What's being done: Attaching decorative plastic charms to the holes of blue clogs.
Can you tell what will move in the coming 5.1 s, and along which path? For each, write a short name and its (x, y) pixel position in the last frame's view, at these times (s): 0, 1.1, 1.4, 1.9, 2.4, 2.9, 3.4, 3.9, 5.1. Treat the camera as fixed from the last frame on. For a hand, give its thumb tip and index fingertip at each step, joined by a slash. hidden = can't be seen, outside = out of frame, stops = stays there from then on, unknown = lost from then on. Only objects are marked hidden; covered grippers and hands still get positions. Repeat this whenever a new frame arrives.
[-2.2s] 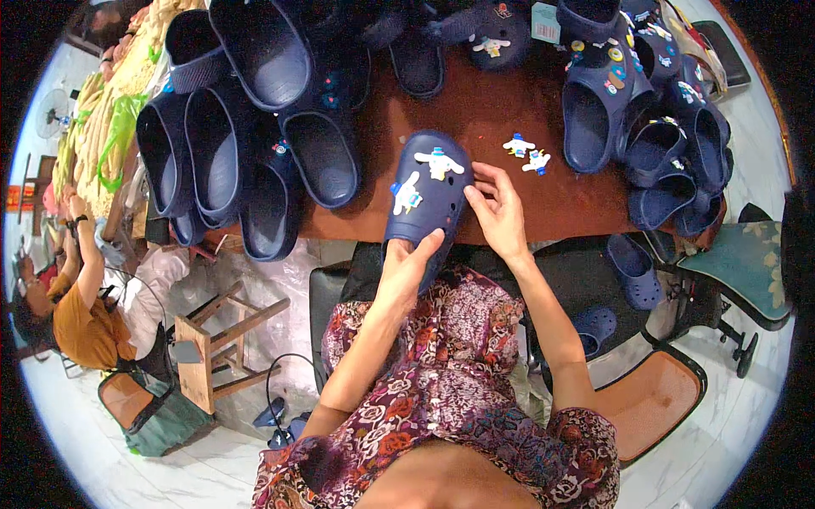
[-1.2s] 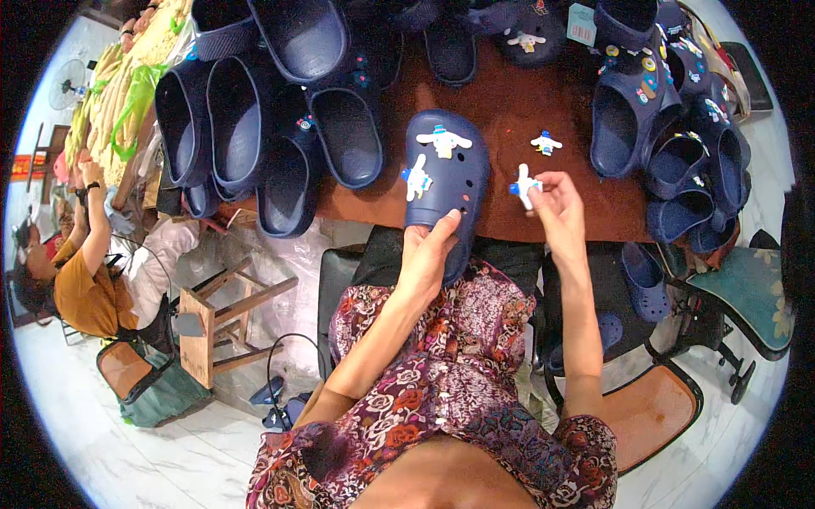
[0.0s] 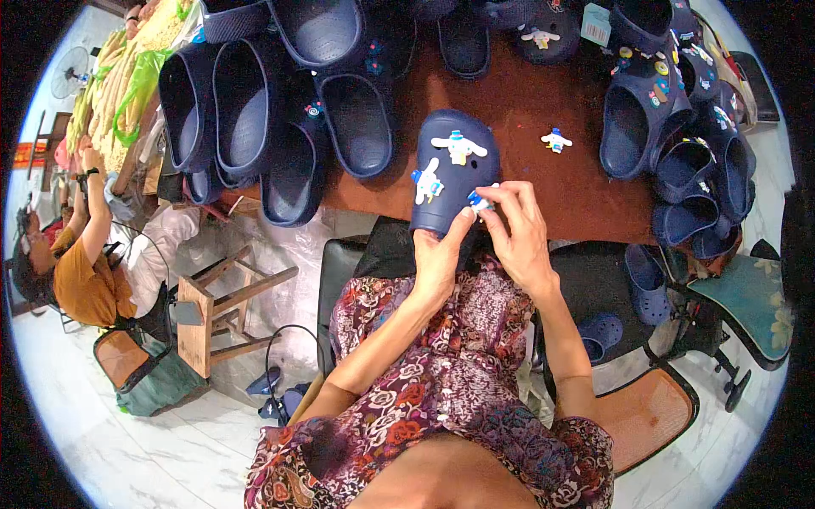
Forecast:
navy blue clog: (456, 181) (457, 183) (459, 185) (460, 184) (458, 182) (464, 188) (465, 174) (469, 161) (739, 200)
white and blue cartoon charm: (480, 201) (476, 202) (475, 206) (474, 209) (469, 207) (479, 206) (480, 197) (489, 178) hidden
white and blue cartoon charm: (458, 146) (456, 148) (458, 152) (467, 151) (460, 149) (465, 148) (469, 138) (463, 113) (702, 32)
white and blue cartoon charm: (427, 181) (426, 184) (425, 184) (430, 180) (424, 179) (432, 179) (433, 169) (434, 150) hidden
left hand: (468, 210)/(458, 195) (476, 216)/(465, 202) (475, 216)/(460, 201) (476, 217)/(461, 202) (472, 210)/(457, 194) (481, 214)/(466, 198) (480, 207)/(465, 191) (489, 184)/(473, 168) (458, 181)/(470, 171)
right hand: (485, 211)/(481, 193) (483, 212)/(486, 210) (483, 216)/(487, 215) (484, 216)/(487, 215) (485, 220)/(485, 216) (493, 222)/(501, 207) (493, 215)/(499, 207) (470, 265)/(484, 232) (708, 121)/(691, 117)

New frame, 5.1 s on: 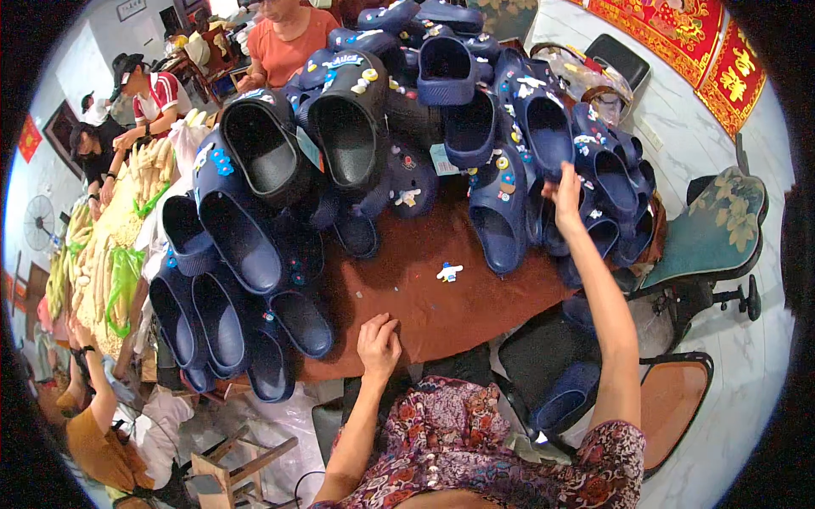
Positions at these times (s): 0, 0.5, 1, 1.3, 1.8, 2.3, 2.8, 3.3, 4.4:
navy blue clog: (565, 396) (565, 396) (565, 396) (566, 384) (572, 385) (434, 333) (382, 307) (388, 315) (393, 318)
left hand: (389, 331)/(394, 321) (386, 324)/(393, 314) (383, 325)/(391, 315) (383, 321)/(389, 313) (378, 315)/(385, 307) (378, 355)/(400, 341) (370, 355)/(361, 340) (375, 361)/(381, 352) (362, 404)/(314, 408)
right hand: (565, 161)/(553, 168) (565, 158)/(557, 161) (608, 316)/(609, 315) (571, 375)/(583, 375) (579, 369)/(581, 361) (425, 307)/(426, 291) (427, 330)/(427, 317) (503, 348)/(499, 341) (498, 358)/(497, 358)

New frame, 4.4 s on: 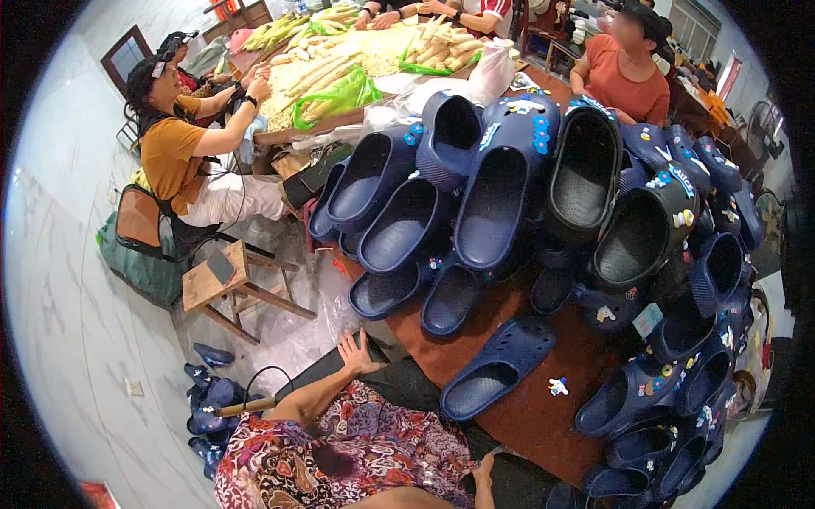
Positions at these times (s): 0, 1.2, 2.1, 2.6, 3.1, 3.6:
left hand: (389, 364)/(361, 326) (385, 356)/(375, 333) (429, 391)/(440, 390) (451, 420)/(469, 408) (434, 410)/(449, 403) (472, 396)/(486, 376)
right hand: (485, 451)/(484, 450) (513, 382)/(510, 384) (506, 471)/(503, 469) (532, 394)/(554, 385) (536, 391)/(553, 388) (560, 398)/(572, 390)

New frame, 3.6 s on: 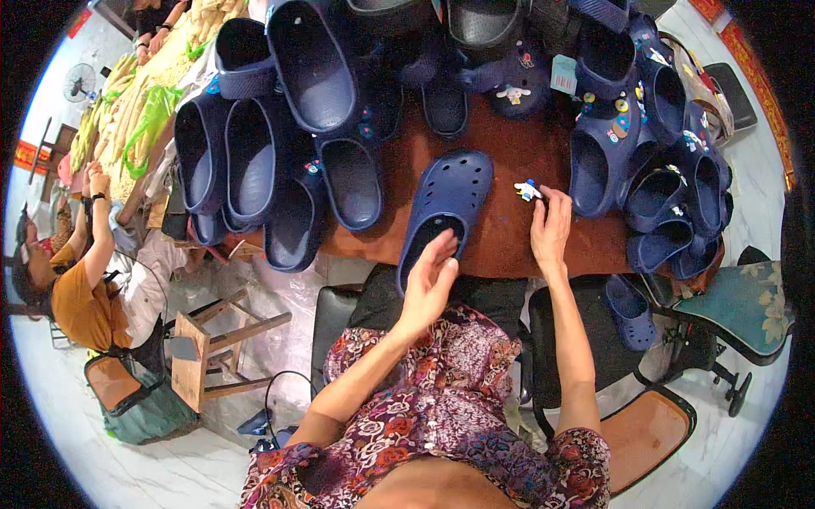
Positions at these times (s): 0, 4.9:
right hand: (540, 202)/(544, 188) (455, 273)/(484, 238)

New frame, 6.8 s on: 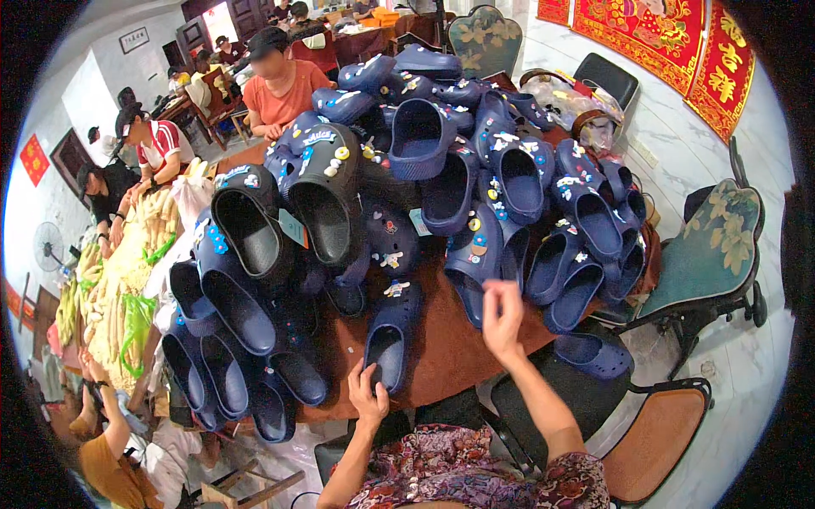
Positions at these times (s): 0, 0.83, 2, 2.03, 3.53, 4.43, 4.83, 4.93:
navy blue clog: (518, 173) (532, 172) (427, 360) (426, 361) (427, 363) stops
navy blue clog: (392, 336) (399, 333) (359, 377) (358, 377) (353, 370) stops
white and blue cartoon charm: (396, 290) (401, 288) (352, 333) (351, 333) (337, 337) stops
white and blue cartoon charm: (504, 140) hidden (409, 315) stops
left hand: (381, 381)/(373, 365) (376, 364)/(384, 341) (351, 410)/(354, 393) (351, 411)/(353, 393) (404, 322)/(395, 320) (408, 323)/(395, 305) stops
right hand: (489, 293)/(489, 289) (548, 205)/(546, 206) (457, 396)/(463, 382) (458, 396)/(462, 382) (446, 322)/(453, 321) (410, 314)/(419, 301) (401, 311)/(419, 300) (400, 311)/(418, 301)

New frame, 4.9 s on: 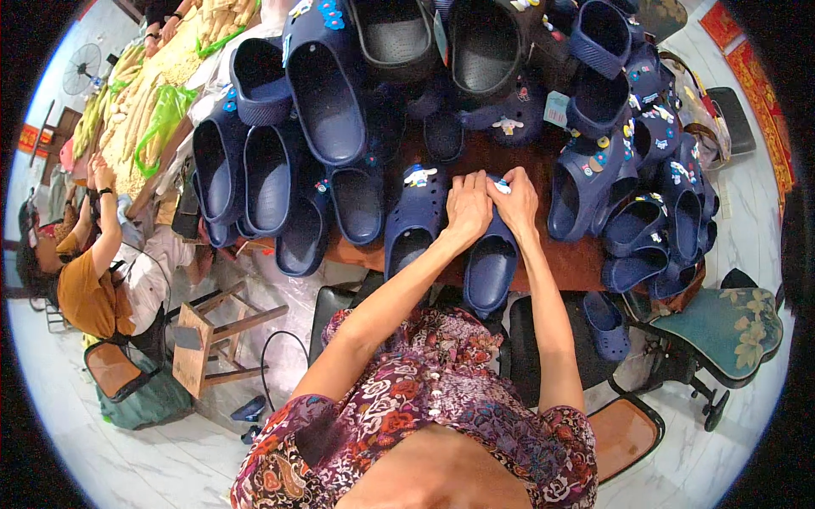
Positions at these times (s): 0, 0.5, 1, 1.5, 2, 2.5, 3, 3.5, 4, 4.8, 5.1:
navy blue clog: (489, 252) (490, 245) (491, 245) (491, 245) (491, 245) (491, 245) (494, 232) (497, 233) (501, 238) (547, 368) (555, 392)
navy blue clog: (415, 219) (415, 219) (416, 238) (415, 235) (410, 235) (415, 235) (435, 231) (443, 232) (448, 244) (544, 343) (556, 364)
white and blue cartoon charm: (419, 177) (419, 177) (428, 174) (433, 174) (420, 159) (414, 160) stops
white and blue cartoon charm: (502, 186) (524, 186) hidden hidden hidden (528, 187) (569, 216) stops
white and blue cartoon charm: hidden hidden (466, 188) (466, 188) (466, 188) (466, 188) (466, 188) hidden hidden (477, 206) (470, 207)
left hand: (486, 196)/(482, 171) (483, 200)/(480, 172) (435, 182)/(416, 157) (426, 174)/(422, 161) (412, 167)/(414, 162) (432, 173)/(425, 153) (442, 236)/(428, 209) (444, 264)/(428, 228) (429, 198)/(437, 188) (472, 221)/(489, 211) (470, 224)/(488, 213)
right hand: (487, 180)/(508, 179) (512, 173)/(522, 171) (508, 179)/(511, 177) (507, 178)/(509, 177) (504, 178)/(506, 177) (526, 198)/(527, 194) (452, 272)/(478, 250) (461, 268)/(483, 254) (456, 277)/(492, 252) (551, 351)/(558, 358) (561, 373)/(558, 387)

